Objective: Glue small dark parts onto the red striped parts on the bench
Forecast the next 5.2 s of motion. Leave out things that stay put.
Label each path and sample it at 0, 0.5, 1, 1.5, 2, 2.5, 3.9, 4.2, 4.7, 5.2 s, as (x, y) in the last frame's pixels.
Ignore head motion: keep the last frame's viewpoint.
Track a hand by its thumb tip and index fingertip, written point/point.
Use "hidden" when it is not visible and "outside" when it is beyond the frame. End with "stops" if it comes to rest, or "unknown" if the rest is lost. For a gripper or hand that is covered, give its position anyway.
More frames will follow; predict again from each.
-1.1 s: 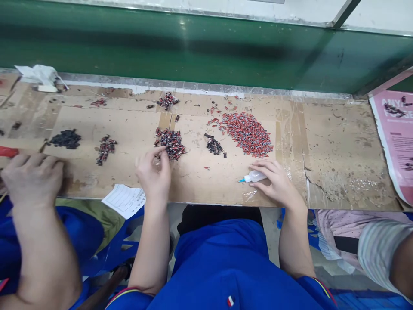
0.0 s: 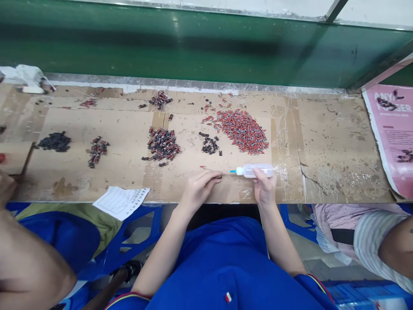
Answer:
small glue bottle with teal nozzle: (255, 171) (244, 176) (244, 175) (243, 175) (258, 172) (265, 174) (265, 174) (265, 174) (265, 174) (259, 172)
small dark part: (220, 177) (219, 177) (219, 177) (218, 177) (218, 177) (218, 174) (225, 170) (225, 172) (214, 167) hidden
small red striped part: hidden hidden hidden hidden hidden hidden (227, 169) (226, 171) (215, 167) hidden
left hand: (219, 178)/(223, 177) (218, 179)/(218, 175) (217, 178)/(217, 174) (217, 178)/(217, 175) (216, 178)/(219, 178) (215, 175)/(218, 175) (228, 175)/(226, 171) (227, 176)/(226, 172) (211, 170)/(212, 168) (204, 152)/(215, 149)
right hand: (253, 167)/(251, 170) (238, 172)/(239, 177) (239, 172)/(238, 176) (238, 172)/(238, 177) (252, 170)/(258, 164) (240, 148)/(237, 154) (226, 170)/(226, 169) (225, 173)/(227, 170) (232, 171)/(230, 164) (252, 178)/(252, 167)

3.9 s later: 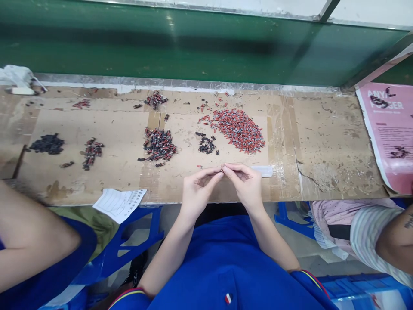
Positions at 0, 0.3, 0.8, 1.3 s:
small dark part: (222, 169) (221, 171) (211, 166) hidden
small red striped part: (223, 168) (223, 170) (212, 166) hidden
left hand: (225, 174)/(223, 170) (224, 175)/(222, 171) (208, 170)/(208, 167) (201, 152)/(211, 148)
right hand: (222, 168)/(223, 168) (221, 172)/(223, 169) (228, 170)/(227, 163) (249, 176)/(249, 166)

